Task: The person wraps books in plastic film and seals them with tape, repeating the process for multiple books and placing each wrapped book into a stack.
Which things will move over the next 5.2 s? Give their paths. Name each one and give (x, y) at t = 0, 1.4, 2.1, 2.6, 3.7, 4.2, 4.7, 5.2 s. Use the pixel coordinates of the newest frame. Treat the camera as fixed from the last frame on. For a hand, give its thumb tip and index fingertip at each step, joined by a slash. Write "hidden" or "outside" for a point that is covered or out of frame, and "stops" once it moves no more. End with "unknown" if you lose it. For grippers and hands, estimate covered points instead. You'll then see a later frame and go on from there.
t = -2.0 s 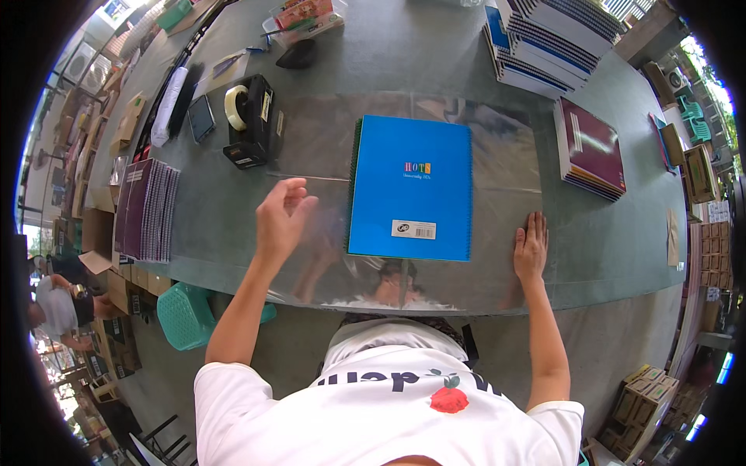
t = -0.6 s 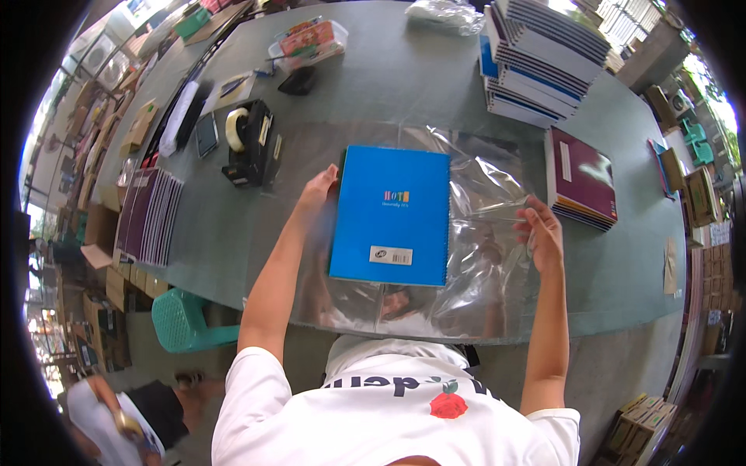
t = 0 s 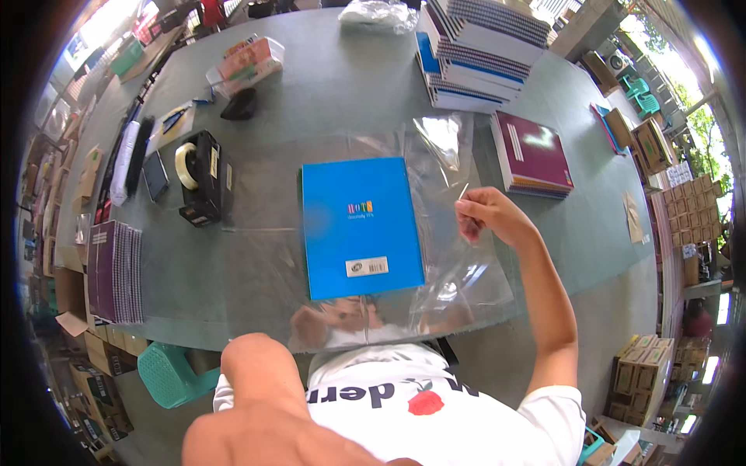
bundle of spiral notebooks with blue and maroon covers: (361, 227) (361, 227) (352, 223) (351, 212) (352, 226) (349, 232) (354, 223) (355, 222)
clear plastic film sheet: (379, 239) (357, 234) (356, 230) (353, 220) (355, 229) (353, 232) (351, 225) (346, 230)
right hand: (456, 203)/(464, 221) (386, 302)/(390, 285) (342, 227)/(358, 196) (327, 221)/(336, 189) (363, 260)/(348, 202) (287, 193)/(287, 149) (380, 241)/(356, 226) (368, 242)/(359, 206)

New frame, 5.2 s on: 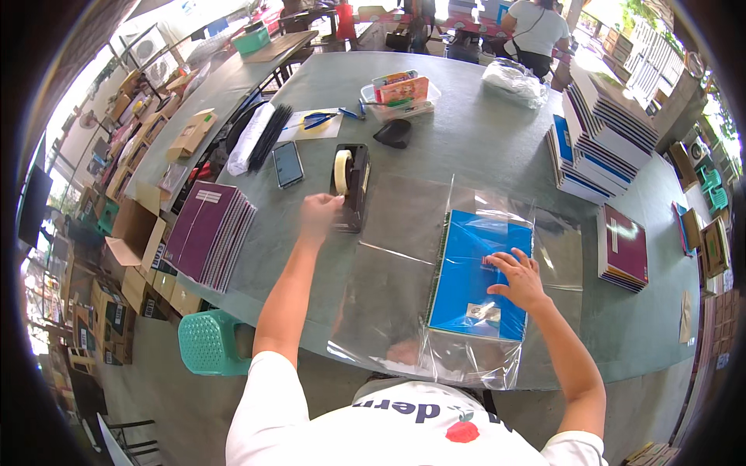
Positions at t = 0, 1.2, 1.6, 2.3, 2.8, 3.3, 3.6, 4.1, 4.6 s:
bundle of spiral notebooks with blue and maroon covers: (483, 275) (475, 280) (515, 268) (511, 287) (520, 287) (530, 288) (522, 292) (512, 294) (507, 311)
clear plastic film sheet: (481, 280) (477, 282) (519, 265) (534, 286) (541, 291) (541, 284) (535, 278) (524, 272) (515, 310)
left hand: (336, 199)/(334, 202) (459, 255)/(428, 242) (466, 305)/(481, 227) (530, 275)/(581, 217) (523, 291)/(532, 283) (473, 326)/(503, 290) (506, 314)/(513, 283) (496, 277)/(493, 240) (459, 314)/(500, 307)
right hand: (489, 295)/(489, 261) (504, 272)/(526, 261) (566, 304)/(561, 264) (548, 320)/(584, 296) (546, 322)/(539, 299) (543, 315)/(541, 300) (572, 314)/(546, 311) (554, 255)/(581, 224) (549, 359)/(553, 306)

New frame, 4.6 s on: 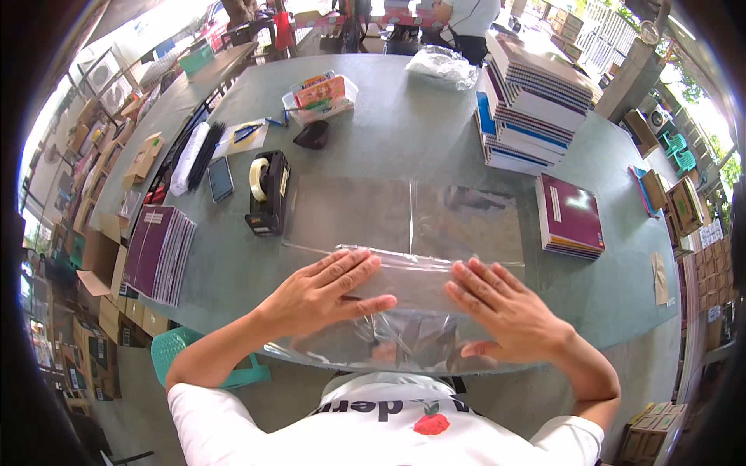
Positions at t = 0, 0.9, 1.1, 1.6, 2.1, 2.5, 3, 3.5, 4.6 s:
bundle of spiral notebooks with blue and maroon covers: (410, 291) (402, 263) (395, 263) (409, 256) (421, 269) (426, 245) (414, 279) (425, 282) (409, 277)
clear plastic film sheet: (410, 289) (400, 266) (392, 267) (410, 259) (418, 278) (411, 240) (414, 265) (431, 269) (413, 276)
left hand: (355, 298)/(392, 288) (254, 198)/(252, 208) (234, 238)/(230, 239) (421, 281)/(423, 296) (509, 314)/(514, 307) (357, 262)/(373, 248) (305, 180)/(328, 231) (411, 258)/(418, 214) (331, 288)/(384, 273)
right hand: (463, 338)/(452, 281) (449, 284)/(422, 223) (437, 277)/(406, 219) (448, 267)/(405, 215) (386, 273)/(352, 198) (466, 275)/(491, 225) (508, 226)/(475, 241) (461, 305)/(484, 273) (443, 308)/(427, 268)

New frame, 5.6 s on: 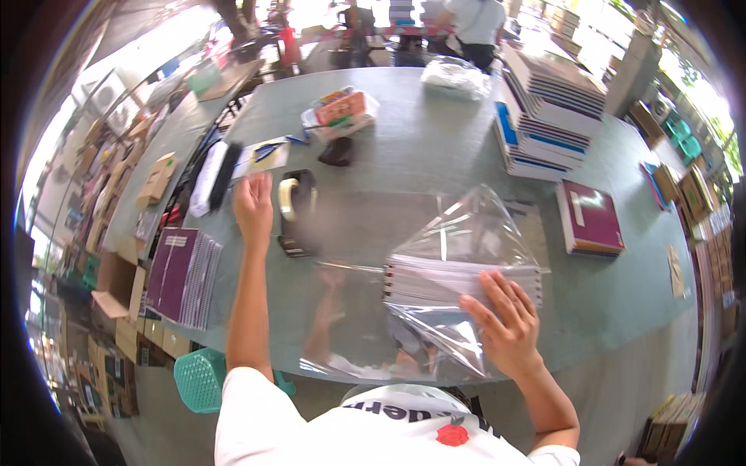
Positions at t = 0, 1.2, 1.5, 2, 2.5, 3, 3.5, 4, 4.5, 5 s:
bundle of spiral notebooks with blue and maroon covers: (457, 294) (463, 301) (464, 301) (457, 290) (465, 286) (468, 297) (435, 294) (443, 290) (453, 293) (428, 362)
clear plastic film sheet: (457, 285) (463, 293) (465, 293) (458, 270) (467, 274) (468, 297) (435, 294) (443, 290) (453, 293) (428, 362)
left hand: (274, 188)/(268, 192) (432, 279)/(409, 251) (425, 307)/(427, 295) (421, 271)/(407, 255) (407, 257)/(419, 241) (398, 288)/(415, 283) (259, 223)/(256, 225) (279, 257)/(277, 262) (440, 291)/(439, 307) (365, 369)/(373, 343)
right hand: (480, 316)/(458, 300) (486, 329)/(498, 285) (493, 320)/(514, 286) (497, 265)/(505, 261) (475, 255)/(467, 244) (459, 291)/(457, 248) (475, 297)/(441, 265) (487, 293)/(453, 258) (474, 292)/(444, 262) (488, 336)/(464, 338)

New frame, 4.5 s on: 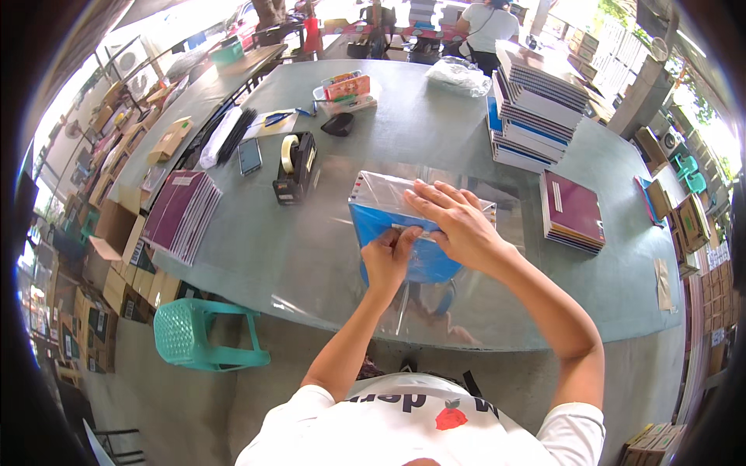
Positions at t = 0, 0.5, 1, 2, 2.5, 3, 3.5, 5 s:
bundle of spiral notebooks with blue and maroon covers: (417, 227) (394, 301) (164, 199) stops
clear plastic film sheet: (417, 227) (394, 301) (164, 199) stops
bundle of spiral notebooks with blue and maroon covers: (542, 72) (542, 72) (542, 72) (542, 72) (546, 77) (550, 87) (499, 130) (419, 240)
left hand: (410, 235)/(409, 254) (330, 297)/(344, 284) (142, 340)/(138, 323) (329, 270)/(328, 259) (405, 238)/(400, 225) (506, 146)/(505, 119) (437, 148)/(442, 130) (392, 272)/(379, 267)
right hand: (439, 235)/(412, 199) (455, 294)/(432, 296) (197, 190)/(195, 189) (497, 99)/(519, 78) (511, 83)/(512, 65) (550, 121)/(553, 92) (545, 149)/(551, 98) (438, 263)/(449, 276)

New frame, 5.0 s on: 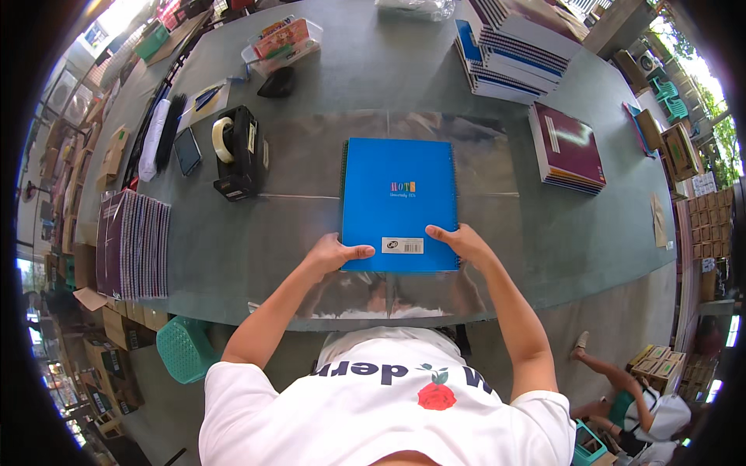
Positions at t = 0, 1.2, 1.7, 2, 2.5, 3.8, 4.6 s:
clear plastic film sheet: (387, 212) (387, 212) (406, 214) (408, 216) (411, 214) (398, 205) (362, 199)
left hand: (375, 253)/(358, 241) (453, 301)/(451, 283) (460, 303)/(455, 285) (503, 282)/(493, 277) (501, 282)/(489, 283) (380, 100)/(386, 71) (281, 130)/(278, 127)
right hand: (426, 230)/(438, 233) (506, 233)/(513, 218) (520, 267)/(521, 263) (505, 262)/(502, 275) (526, 209)/(492, 223) (386, 239)/(391, 226) (390, 211)/(399, 184)

